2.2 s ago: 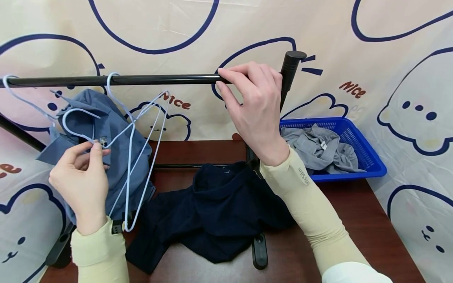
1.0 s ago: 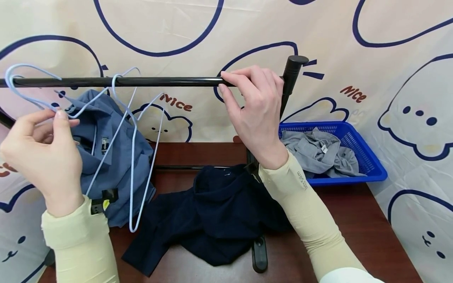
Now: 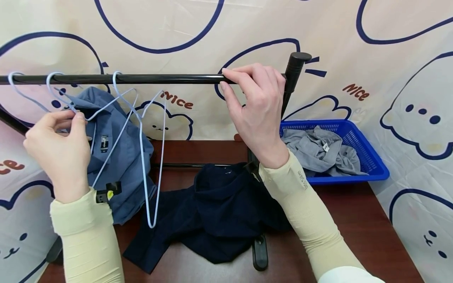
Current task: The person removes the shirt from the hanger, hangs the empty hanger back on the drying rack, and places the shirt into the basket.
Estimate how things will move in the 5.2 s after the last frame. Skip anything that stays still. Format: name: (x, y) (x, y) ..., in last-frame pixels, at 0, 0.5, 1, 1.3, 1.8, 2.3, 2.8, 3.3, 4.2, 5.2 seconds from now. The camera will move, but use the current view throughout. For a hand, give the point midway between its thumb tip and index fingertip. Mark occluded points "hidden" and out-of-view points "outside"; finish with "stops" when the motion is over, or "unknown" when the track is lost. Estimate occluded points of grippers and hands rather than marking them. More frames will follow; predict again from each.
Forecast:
dark navy shirt: (214, 214) (214, 214) (214, 214) (214, 214) (214, 214) (214, 214) (214, 214) (220, 212) (229, 204) (229, 206)
left hand: (70, 110) (60, 107) (64, 106) (83, 111) (121, 125) (137, 146) (179, 179) (197, 206) (192, 180) (218, 196)
right hand: (218, 75) (218, 75) (218, 75) (218, 76) (218, 75) (218, 76) (214, 81) (229, 147) (267, 189) (247, 194)

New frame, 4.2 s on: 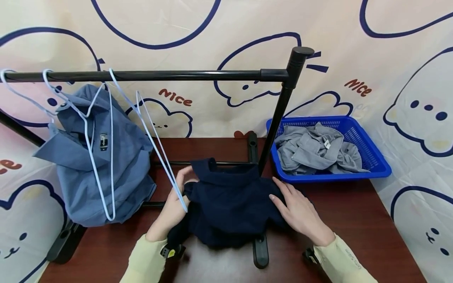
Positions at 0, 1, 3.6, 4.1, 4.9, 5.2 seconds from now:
dark navy shirt: (230, 205) (230, 207) (335, 128) (324, 146) (319, 145) (315, 145)
left hand: (192, 179) (218, 195) (314, 131) (303, 135) (308, 151) (305, 154)
right hand: (268, 188) (248, 192) unknown

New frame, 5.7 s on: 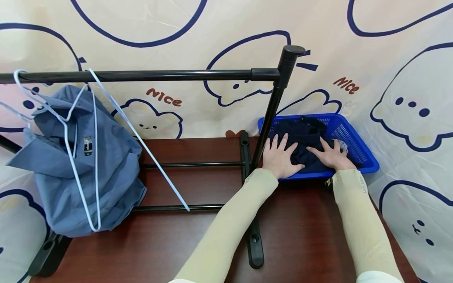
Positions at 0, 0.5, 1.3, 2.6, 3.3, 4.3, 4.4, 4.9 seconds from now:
dark navy shirt: (304, 144) (304, 144) (328, 148) stops
left hand: (296, 153) (291, 155) (293, 160) (238, 164) (215, 162) (149, 154) (145, 155) (122, 156)
right hand: (311, 142) (314, 139) (328, 115) (309, 95) (240, 90) (210, 70) stops

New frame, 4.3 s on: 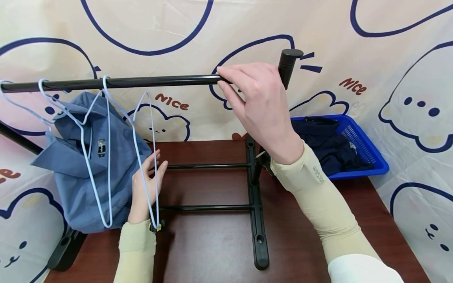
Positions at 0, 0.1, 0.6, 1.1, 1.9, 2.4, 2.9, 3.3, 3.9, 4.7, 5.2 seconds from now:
slate blue collared shirt: (96, 164) (96, 164) (96, 164) (96, 164) (96, 164) (96, 164) (96, 164) (96, 164) (99, 161) (96, 158) (92, 151)
light blue wire hanger: (50, 126) (50, 126) (50, 126) (50, 126) (50, 126) (50, 126) (50, 126) (44, 127) (49, 126) (45, 119) (26, 116)
left hand: (158, 156) (154, 156) (132, 157) (104, 165) (66, 165) (36, 167) (35, 162) (46, 163) (59, 175) (55, 164) (42, 166)

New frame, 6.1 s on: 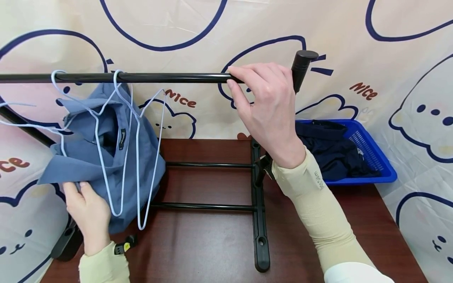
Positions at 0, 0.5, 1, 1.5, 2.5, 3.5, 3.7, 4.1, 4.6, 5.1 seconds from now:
slate blue collared shirt: (111, 157) (130, 170) (140, 172) (145, 173) (172, 179) (184, 203) (187, 206) (199, 207) (226, 211) (254, 213)
light blue wire hanger: (61, 132) (101, 147) (114, 149) (123, 149) (161, 146) (188, 167) (192, 169) (202, 171) (227, 171) (254, 171)
left hand: (71, 174) (95, 185) (109, 185) (114, 186) (135, 180) (146, 192) (148, 194) (159, 192) (184, 189) (209, 192)
right hand: (225, 74) (224, 74) (224, 73) (224, 73) (230, 132) (228, 174) (228, 179) (240, 185) (267, 185) (301, 185)

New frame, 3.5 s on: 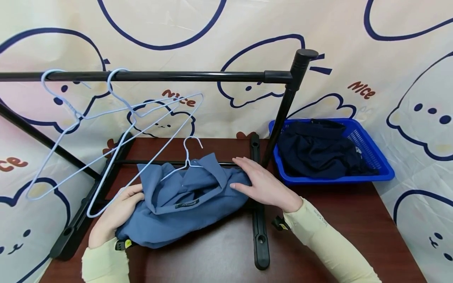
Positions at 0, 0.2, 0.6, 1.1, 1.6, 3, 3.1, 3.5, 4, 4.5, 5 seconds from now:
slate blue collared shirt: (184, 202) (187, 205) (199, 206) (226, 210) (254, 211) (242, 214) (241, 215) stops
light blue wire hanger: (188, 166) (192, 168) (202, 170) (227, 170) (254, 169) (246, 169) (246, 171) (243, 172) (246, 176) (258, 184) (260, 183)
left hand: (146, 191) (148, 193) (158, 191) (184, 188) (209, 191) (213, 183) (212, 184) (202, 185) (207, 183) (219, 194) (218, 193)
right hand: (228, 172) (228, 178) (239, 184) (267, 184) (300, 183) (276, 188) (271, 193) (266, 192) (271, 190) (254, 194) (256, 193)

